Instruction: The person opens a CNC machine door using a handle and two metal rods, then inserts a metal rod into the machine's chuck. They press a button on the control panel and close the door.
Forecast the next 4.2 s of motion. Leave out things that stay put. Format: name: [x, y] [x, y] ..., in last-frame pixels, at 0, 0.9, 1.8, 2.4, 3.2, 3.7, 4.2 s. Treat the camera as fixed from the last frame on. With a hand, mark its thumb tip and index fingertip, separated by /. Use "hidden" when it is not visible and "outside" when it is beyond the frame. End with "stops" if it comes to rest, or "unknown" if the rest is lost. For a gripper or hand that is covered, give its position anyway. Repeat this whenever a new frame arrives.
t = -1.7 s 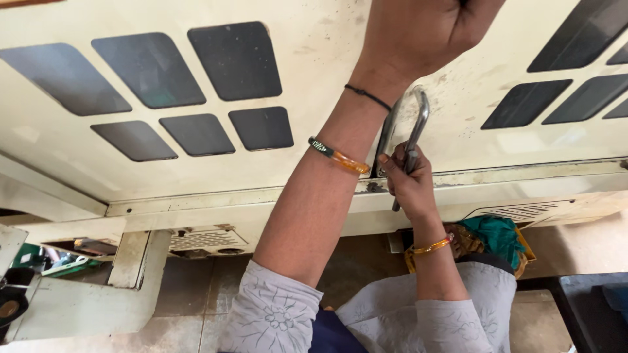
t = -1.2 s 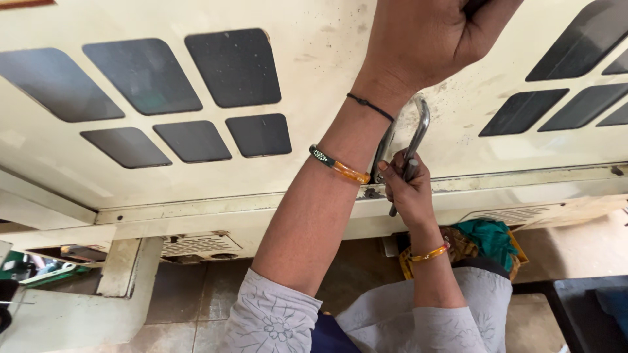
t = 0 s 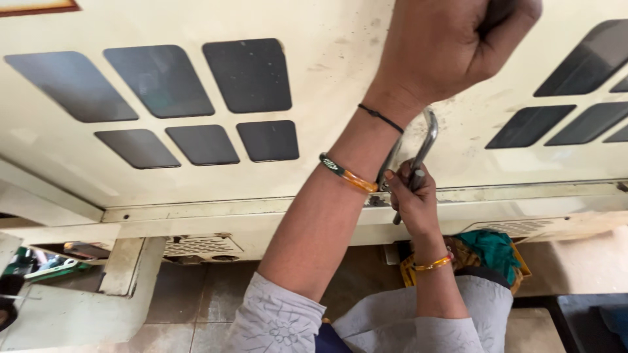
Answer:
dark steel rod: [498, 12] outside outside outside outside outside [500, 2]
left hand: outside/[496, 27] [536, 2]/outside outside/[506, 7] outside/[498, 13] outside/[496, 17] outside/[498, 11] outside/[496, 10]

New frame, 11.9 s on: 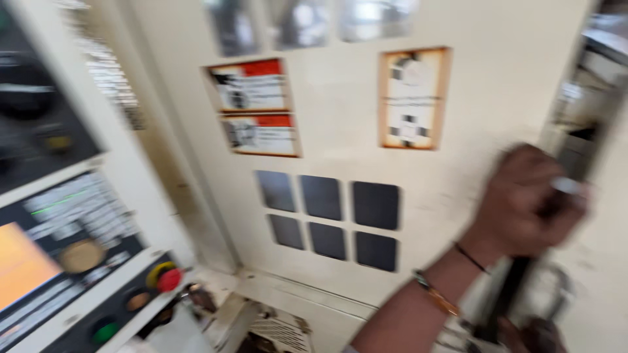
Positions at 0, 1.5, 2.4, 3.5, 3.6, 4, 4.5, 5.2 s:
dark steel rod: [557, 198] [575, 207] [580, 208] stops
cream sliding machine door with handle: [603, 255] outside outside stops
left hand: [578, 196]/[551, 205] [615, 198]/[580, 214] [621, 204]/[593, 211] [623, 201]/[590, 214] stops
right hand: [498, 321]/[518, 329] [518, 338]/outside stops

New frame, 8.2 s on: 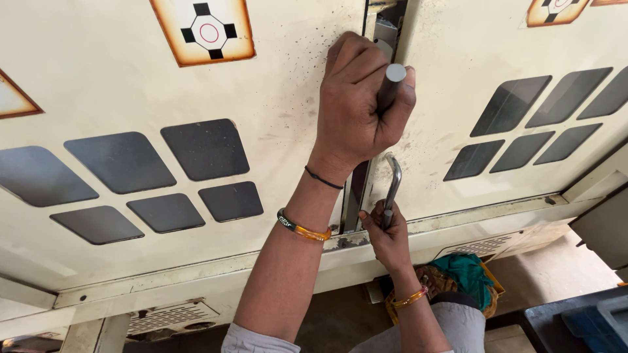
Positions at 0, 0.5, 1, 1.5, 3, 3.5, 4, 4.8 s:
dark steel rod: [389, 89] [389, 90] [388, 89] [390, 84] [405, 61] [403, 60] [397, 61] [384, 67]
dark steel rod: [387, 222] [386, 220] [410, 207] [386, 210] [374, 215] stops
cream sliding machine door with handle: [493, 111] [491, 111] [492, 111] [487, 112] [472, 115] stops
left hand: [416, 77]/[394, 94] [415, 77]/[397, 91] [415, 74]/[396, 88] [413, 71]/[394, 88] [428, 51]/[389, 86] [428, 53]/[388, 86] [424, 54]/[390, 81] [420, 58]/[383, 88]
right hand: [363, 213]/[378, 219] [362, 211]/[376, 219] [396, 167]/[383, 177] [393, 159]/[382, 185] [355, 183]/[368, 194] [351, 187]/[368, 195] [348, 189]/[367, 197] [345, 192]/[365, 199]

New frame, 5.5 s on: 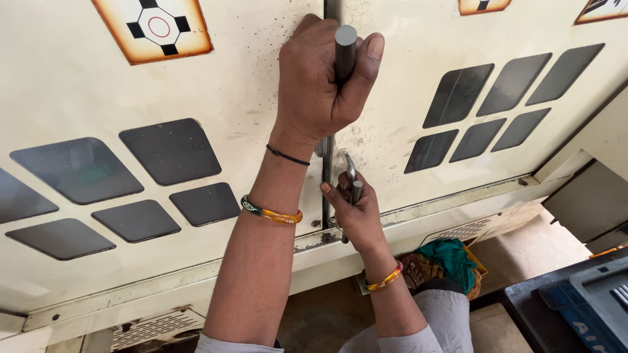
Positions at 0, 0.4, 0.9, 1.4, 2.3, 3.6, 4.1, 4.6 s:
right hand: [324, 186]/[342, 192] [323, 186]/[343, 192] [324, 187]/[343, 193] [323, 189]/[341, 193] [327, 186]/[344, 196] [342, 154]/[347, 183] [344, 162]/[347, 190] [345, 162]/[347, 190]

